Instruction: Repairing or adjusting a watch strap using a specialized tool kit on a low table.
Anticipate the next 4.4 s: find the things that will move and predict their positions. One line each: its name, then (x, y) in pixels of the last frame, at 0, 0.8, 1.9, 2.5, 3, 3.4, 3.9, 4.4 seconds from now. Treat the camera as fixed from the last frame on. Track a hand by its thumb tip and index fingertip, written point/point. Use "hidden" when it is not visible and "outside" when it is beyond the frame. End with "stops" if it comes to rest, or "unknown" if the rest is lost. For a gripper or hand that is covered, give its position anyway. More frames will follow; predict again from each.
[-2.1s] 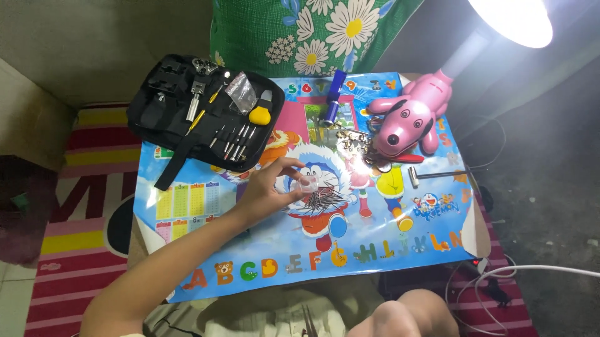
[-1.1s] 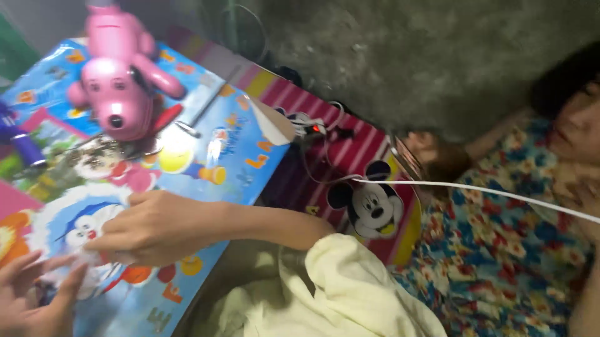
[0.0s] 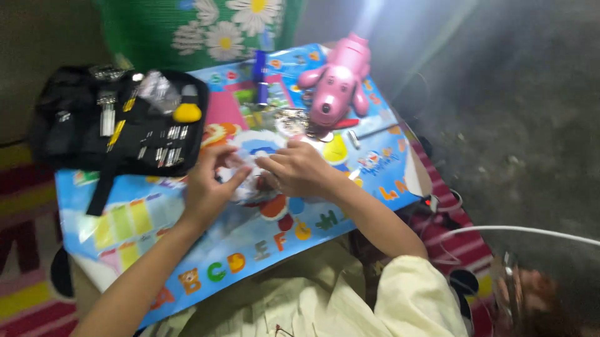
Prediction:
metal tweezers: hidden (281, 173) (306, 154) (291, 154) (301, 148) stops
left hand: (252, 169)/(234, 150) (250, 164)/(240, 149) (255, 174)/(241, 152) (256, 177)/(241, 154) stops
right hand: (264, 173)/(254, 161) (278, 198)/(276, 174) (281, 161)/(287, 164) (280, 154)/(279, 150) (282, 144)/(285, 146) (287, 143)/(282, 137) stops

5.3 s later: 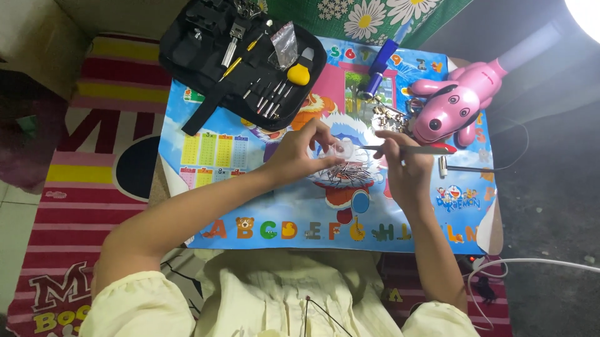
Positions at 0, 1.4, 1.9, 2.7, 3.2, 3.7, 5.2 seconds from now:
small clear plastic container: (343, 150) (331, 139) (326, 138) (334, 158) (334, 146) (317, 129) (336, 147)
metal tweezers: (405, 150) (357, 144) (356, 151) (409, 174) (398, 178) (364, 157) (397, 153)
left hand: (341, 162)/(328, 142) (338, 148)/(313, 125) (337, 146)/(313, 124) (344, 172)/(333, 146) (341, 159)/(327, 131) (331, 140)/(324, 116) (336, 164)/(347, 124)
right hand: (389, 139)/(376, 136) (343, 147)/(343, 122) (346, 148)/(341, 126) (394, 162)/(405, 142) (382, 170)/(395, 147) (347, 151)/(350, 136) (386, 150)/(396, 119)

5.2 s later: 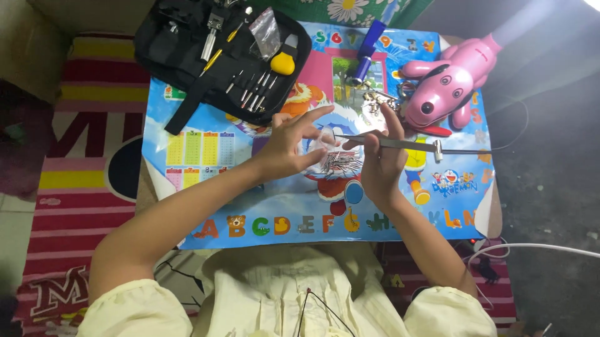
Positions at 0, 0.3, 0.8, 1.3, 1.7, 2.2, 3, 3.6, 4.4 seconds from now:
small clear plastic container: (324, 139) (326, 138) (316, 122) (309, 113) (313, 118) (310, 113) (325, 141) (326, 142) (323, 135)
metal tweezers: (386, 142) (397, 141) (349, 146) (335, 156) (335, 155) (333, 155) (395, 170) (380, 162) (366, 153)
left hand: (326, 157)/(335, 114) (328, 155)/(324, 126) (321, 135)/(314, 118) (315, 127)/(309, 114) (318, 132)/(314, 115) (315, 128)/(310, 112) (327, 153)/(324, 137) (326, 155)/(324, 141) (324, 147)/(322, 131)
right hand: (375, 140)/(385, 107) (387, 139)/(389, 113) (330, 141)/(329, 129) (318, 151)/(317, 144) (317, 147)/(317, 140) (316, 148)/(313, 138) (376, 151)/(368, 142) (364, 146)/(359, 137) (349, 147)/(353, 155)

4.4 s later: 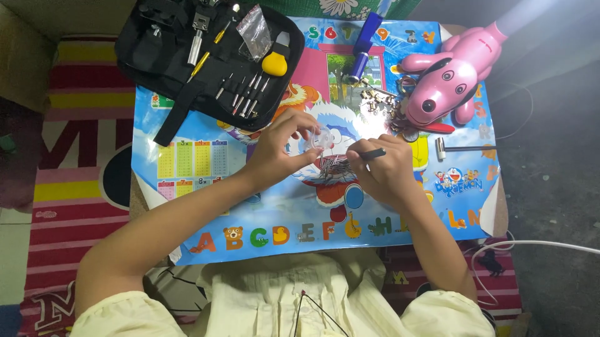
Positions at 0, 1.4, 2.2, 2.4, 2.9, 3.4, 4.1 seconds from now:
metal tweezers: (366, 156) (338, 166) (341, 166) (346, 162) (339, 140) (319, 148) (320, 150)
right hand: (348, 151)/(352, 158) (348, 168)/(341, 163) (350, 163)/(345, 158) (355, 155)/(350, 152) (347, 132)/(346, 135) (347, 131)/(349, 142) (344, 130)/(348, 140)

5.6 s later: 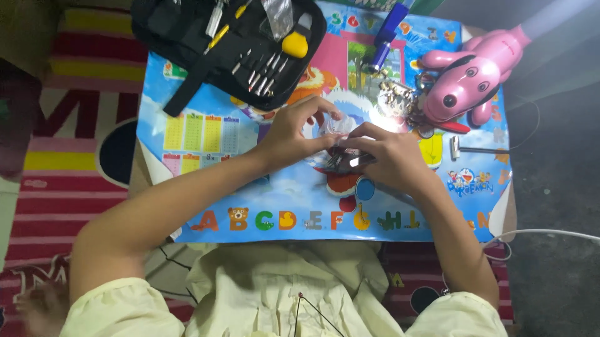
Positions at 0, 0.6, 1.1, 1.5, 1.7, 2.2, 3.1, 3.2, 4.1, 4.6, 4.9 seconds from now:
small clear plastic container: (341, 126) (343, 127) (340, 128) (338, 130) (335, 130) (330, 130) (341, 122) (339, 118) (332, 116) (332, 119) (332, 122)
metal tweezers: (361, 161) (362, 167) (376, 139) (365, 147) (351, 152) (345, 149) (396, 99) (420, 83) (410, 112) (408, 105) (408, 104)
left hand: (342, 137)/(340, 118) (342, 138)/(341, 119) (343, 138)/(342, 122) (343, 140)/(341, 123) (343, 140)/(341, 124) (343, 140)/(343, 125) (342, 131)/(342, 113) (341, 130)/(340, 110) stops
right hand: (352, 165)/(344, 146) (357, 152)/(347, 150) (371, 114)/(370, 119) (374, 111)/(375, 122) (360, 117)/(366, 131) (344, 123)/(355, 131) (387, 102)/(384, 93) (397, 99)/(388, 94) (397, 104)/(391, 108) (399, 100)/(397, 93) (397, 100)/(397, 88)

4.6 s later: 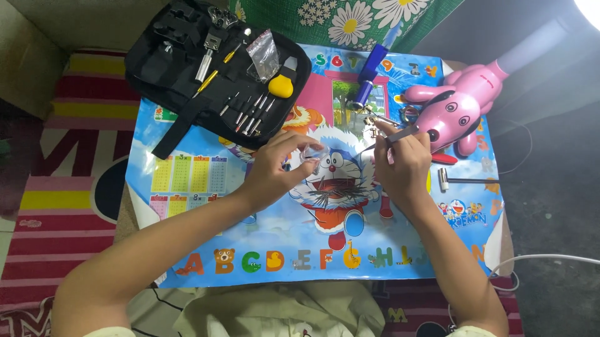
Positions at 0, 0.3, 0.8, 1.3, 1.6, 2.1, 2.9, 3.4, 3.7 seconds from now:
metal tweezers: (390, 139) (390, 139) (390, 139) (389, 138) (388, 138) (398, 140) (399, 177) (366, 164) (371, 159)
right hand: (381, 135)/(378, 128) (379, 135)/(378, 123) (380, 135)/(380, 123) (380, 135)/(380, 121) (380, 135)/(379, 121) (387, 135)/(387, 117) (388, 170)/(381, 150) (356, 154)/(348, 151) (359, 151)/(355, 145)

